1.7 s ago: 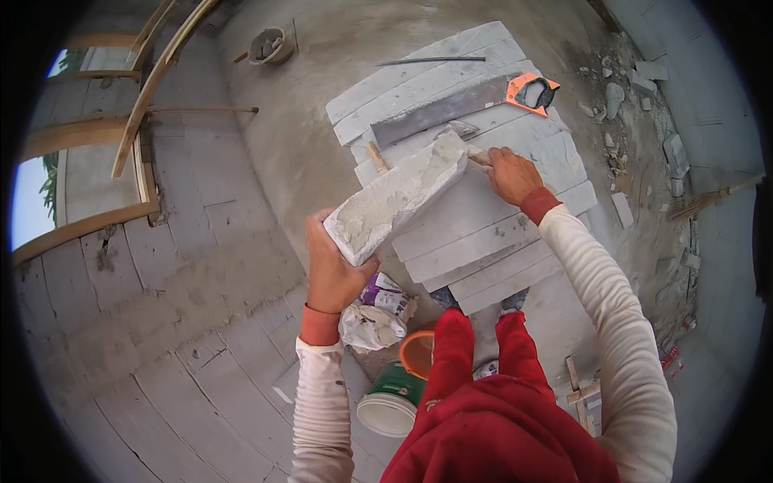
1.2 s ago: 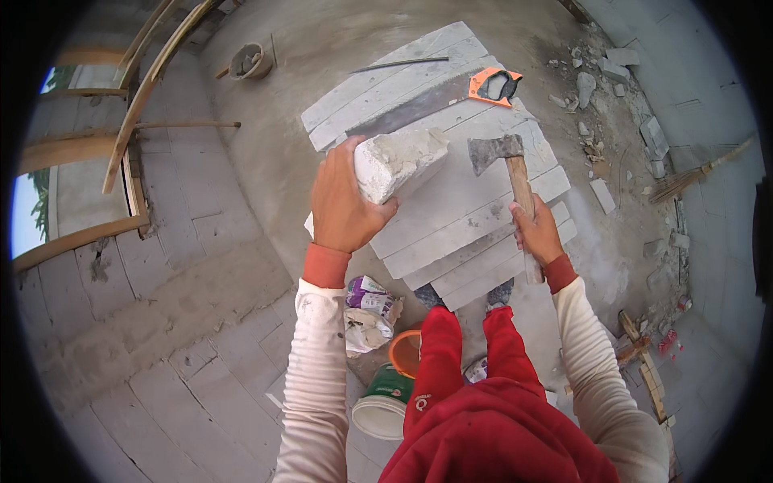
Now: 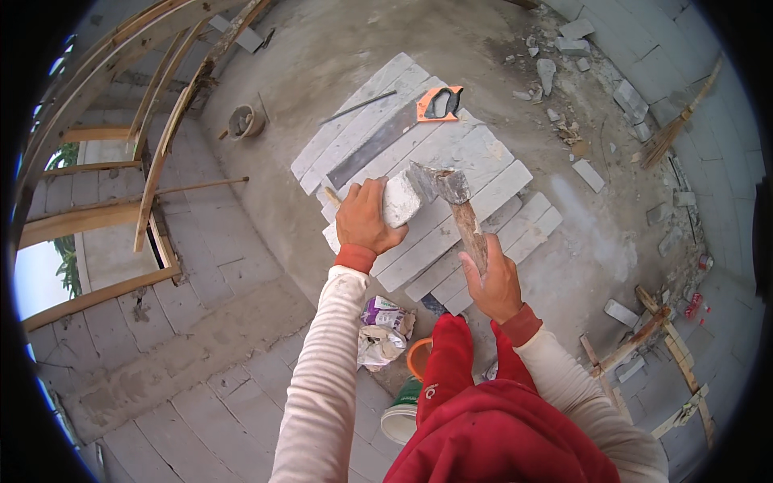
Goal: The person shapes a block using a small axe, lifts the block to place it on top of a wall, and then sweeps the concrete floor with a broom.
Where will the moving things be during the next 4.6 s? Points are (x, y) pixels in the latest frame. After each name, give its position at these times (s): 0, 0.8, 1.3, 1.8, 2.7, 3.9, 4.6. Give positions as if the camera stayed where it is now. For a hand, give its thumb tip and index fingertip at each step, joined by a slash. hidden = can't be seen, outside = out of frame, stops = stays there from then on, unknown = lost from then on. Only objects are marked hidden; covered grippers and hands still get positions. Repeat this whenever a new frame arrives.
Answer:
small axe with wooden handle: (464, 214) (448, 214) (453, 213) (458, 207) (454, 219) (467, 235) (488, 216)
left hand: (399, 219)/(388, 184) (403, 225)/(389, 187) (405, 230)/(391, 190) (408, 235)/(394, 196) (421, 253)/(408, 215) (414, 251)/(401, 211) (407, 241)/(394, 203)
right hand: (463, 258)/(476, 238) (459, 254)/(470, 237) (460, 253)/(473, 235) (460, 253)/(473, 232) (469, 259)/(481, 241) (470, 268)/(484, 251) (475, 260)/(489, 238)

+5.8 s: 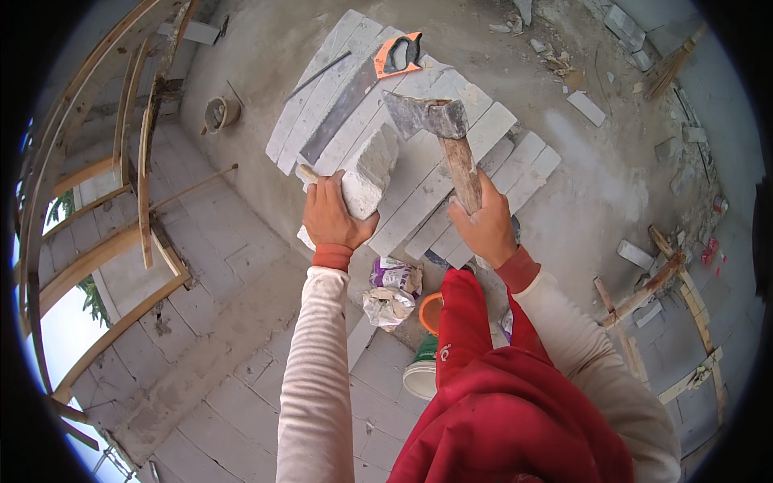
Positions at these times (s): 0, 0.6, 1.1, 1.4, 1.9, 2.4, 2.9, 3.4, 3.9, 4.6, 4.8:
white concrete block: (368, 175) (367, 174) (380, 169) (371, 175) (372, 161) (347, 146) (334, 139) (324, 134) (299, 166) (324, 145) (323, 134)
small axe with wooden handle: (457, 151) (408, 166) (427, 138) (410, 157) (422, 147) (429, 141) (500, 179) (529, 221) (518, 227) (528, 214) (524, 224)
left hand: (369, 208)/(346, 177) (370, 204)/(348, 170) (377, 210)/(354, 175) (377, 216)/(352, 183) (364, 207)/(341, 167) (324, 174)/(299, 136) (302, 140)/(289, 105) (290, 116)/(276, 88) (252, 164)/(246, 160) (304, 101)/(256, 122) (301, 83)/(267, 99)
right hand: (451, 206)/(464, 174) (431, 195)/(436, 175) (438, 167)/(443, 152) (433, 187)/(435, 168) (433, 173)/(439, 160) (424, 158)/(435, 147) (494, 203)/(501, 185) (521, 242)/(526, 232) (513, 247)/(519, 238) (522, 238)/(527, 225) (518, 249)/(522, 237)

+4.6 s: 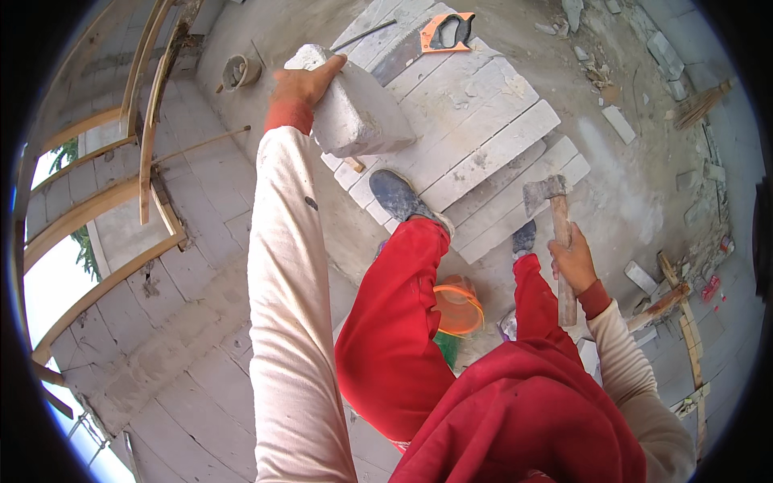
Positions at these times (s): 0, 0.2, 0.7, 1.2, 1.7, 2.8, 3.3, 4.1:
white concrete block: (356, 111) (357, 100) (366, 117) (403, 152) (422, 167) (428, 163) (420, 161) (415, 152)
small axe with wooden handle: (560, 219) (554, 228) (553, 242) (545, 227) (455, 258) (472, 230) (463, 236) (459, 200)
left hand: (344, 59)/(284, 77) (343, 41)/(299, 55) (340, 81)/(281, 102) (384, 193)/(351, 149) (409, 229)/(381, 187) (418, 229)/(389, 182) (408, 221)/(381, 178) (397, 201)/(372, 159)
right hand: (552, 242)/(557, 229) (546, 253)/(550, 241) (544, 264)/(549, 258) (540, 256)/(548, 251) (477, 273)/(488, 252) (485, 253)/(492, 230) (489, 242)/(494, 221) (484, 210)/(488, 191)

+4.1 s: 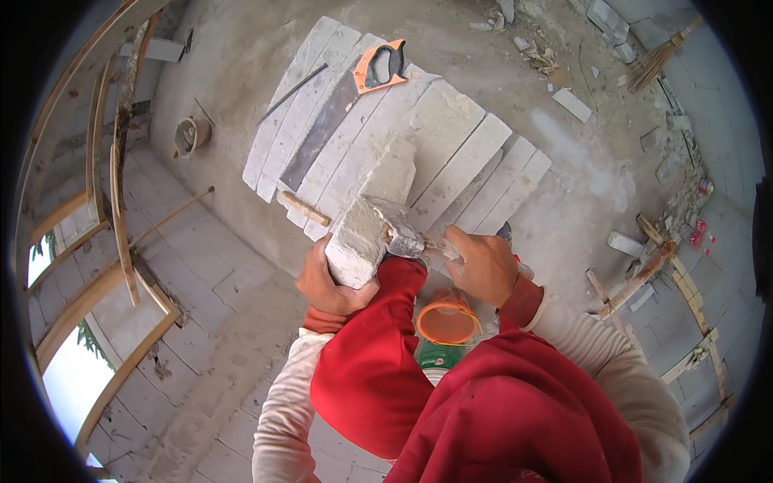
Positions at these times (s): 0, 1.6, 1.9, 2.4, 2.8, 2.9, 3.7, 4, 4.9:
white concrete block: (372, 215) (396, 184) (407, 178) (398, 186) (400, 180) (401, 181) (399, 176) (406, 175) (400, 173)
small axe with wooden handle: (425, 245) (444, 169) (449, 151) (446, 167) (441, 149) (447, 158) (424, 203) (448, 143) (433, 217)
left hand: (366, 264)/(333, 235) (391, 223)/(366, 164) (395, 220)/(375, 160) (391, 223)/(367, 163) (395, 220)/(369, 159) (392, 222)/(369, 160) (386, 221)/(359, 159) stops
right hand: (451, 250)/(451, 231) (459, 196)/(458, 179) (460, 177)/(463, 164) (456, 192)/(457, 175) (455, 179)/(455, 166) (454, 188)/(457, 172) (453, 217)/(454, 202) (458, 178)/(457, 167) (460, 233)/(459, 207)

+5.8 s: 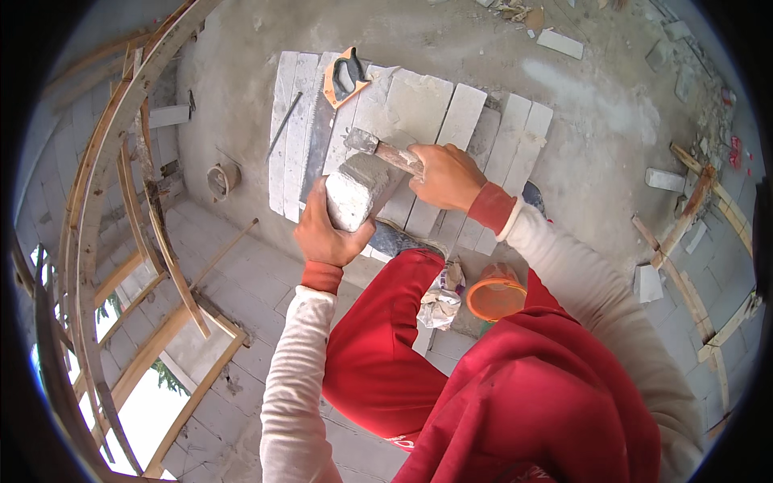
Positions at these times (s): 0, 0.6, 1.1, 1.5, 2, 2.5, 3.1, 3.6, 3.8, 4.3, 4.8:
small axe with wooden handle: (388, 152) (397, 153) (414, 194) (438, 195) (442, 200) (418, 186) (429, 180) (413, 154) (413, 186) (397, 171) (402, 151)
right hand: (422, 187)/(418, 159) (426, 186)/(422, 161) (440, 216)/(437, 191) (448, 229)/(448, 209) (444, 235)/(442, 209) (442, 215)/(439, 194) (440, 217)/(436, 193) (435, 193)/(435, 173) (432, 210)/(430, 190) (429, 194)/(428, 174) (430, 194)/(427, 171)

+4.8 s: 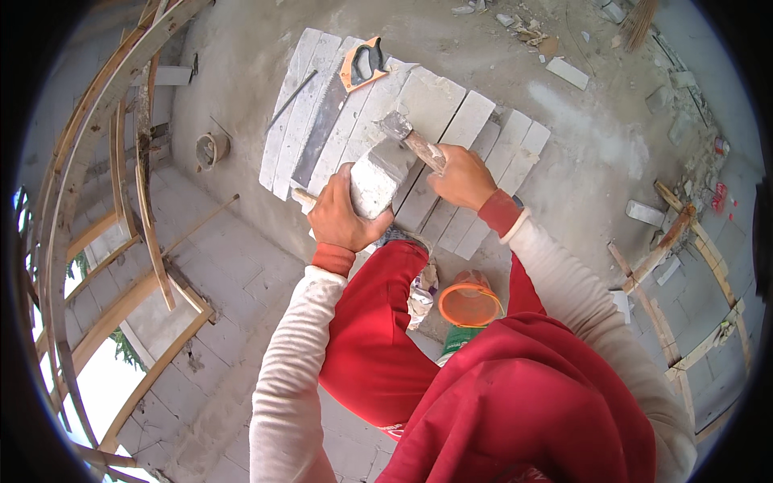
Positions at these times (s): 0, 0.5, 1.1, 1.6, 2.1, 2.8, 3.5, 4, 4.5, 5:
small axe with wooden handle: (414, 141) (427, 175) (439, 194) (436, 176) (445, 193) (427, 158) (410, 156) (427, 190) (430, 182) (425, 151)
left hand: (383, 207)/(347, 162) (387, 220)/(354, 175) (394, 225)/(363, 180) (392, 220)/(362, 175) (388, 219)/(358, 174) (380, 208)/(347, 162) (382, 210)/(348, 167) (381, 217)/(348, 173) (383, 219)/(352, 175) (388, 221)/(357, 181)
right hand: (435, 185)/(434, 164) (445, 197)/(446, 179) (447, 213)/(448, 191) (456, 208)/(456, 190) (454, 219)/(454, 197) (446, 194)/(446, 173) (437, 189)/(434, 167) (446, 210)/(445, 189) (447, 201)/(447, 184) (444, 173)/(443, 160)

